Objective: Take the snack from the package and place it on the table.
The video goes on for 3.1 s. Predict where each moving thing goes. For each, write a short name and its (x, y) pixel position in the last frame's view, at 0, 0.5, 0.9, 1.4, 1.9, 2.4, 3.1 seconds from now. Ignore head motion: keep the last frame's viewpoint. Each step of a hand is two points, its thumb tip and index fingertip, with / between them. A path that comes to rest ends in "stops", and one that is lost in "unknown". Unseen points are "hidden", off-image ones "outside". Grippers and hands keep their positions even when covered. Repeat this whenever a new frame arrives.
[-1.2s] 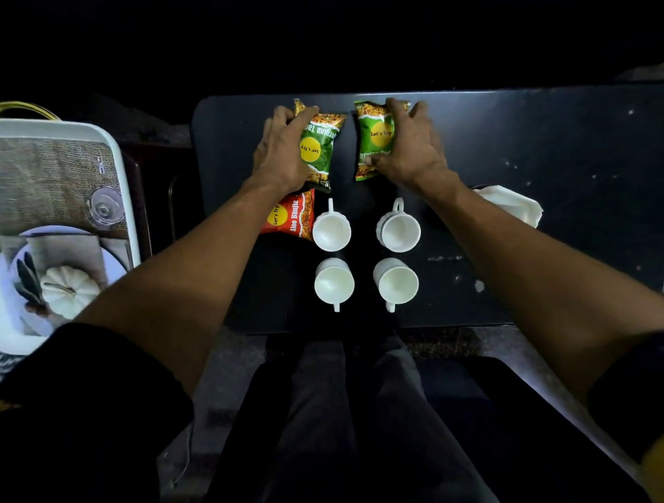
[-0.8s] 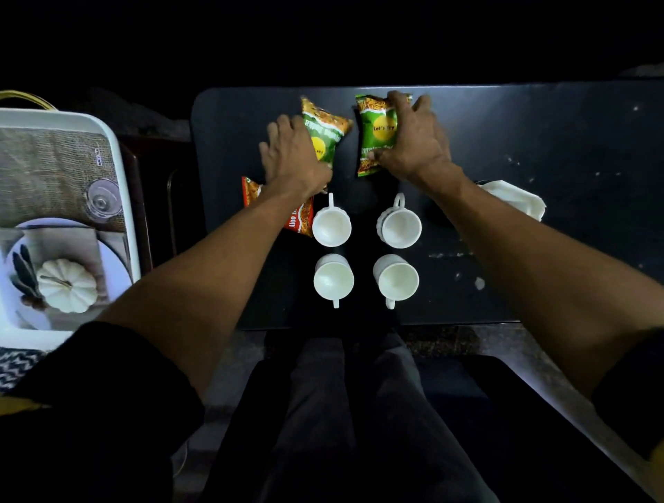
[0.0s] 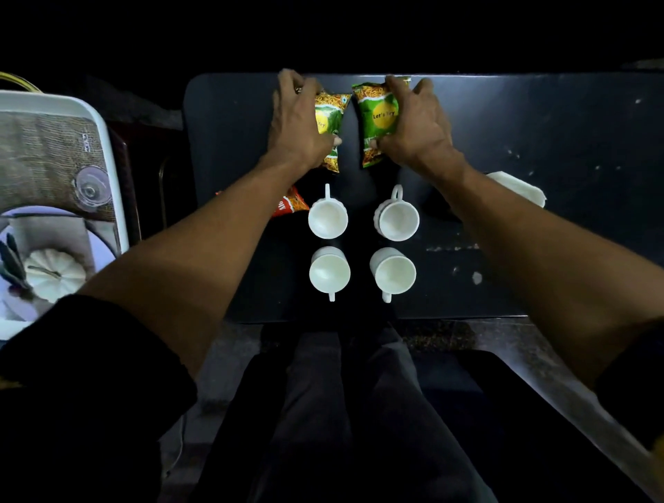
red snack packet: (266, 203) (266, 203) (266, 203) (250, 175) (357, 142) (417, 139) (454, 127)
left hand: (342, 141)/(317, 96) (332, 138)/(305, 95) (307, 175)/(263, 119) (283, 172)/(233, 155) (346, 180)/(320, 133) (392, 130)/(361, 92) (323, 160)/(314, 92)
right hand: (375, 141)/(394, 79) (361, 148)/(386, 87) (362, 147)/(389, 89) (292, 172)/(316, 121) (368, 132)/(377, 122) (402, 170)/(406, 102) (425, 129)/(481, 94)

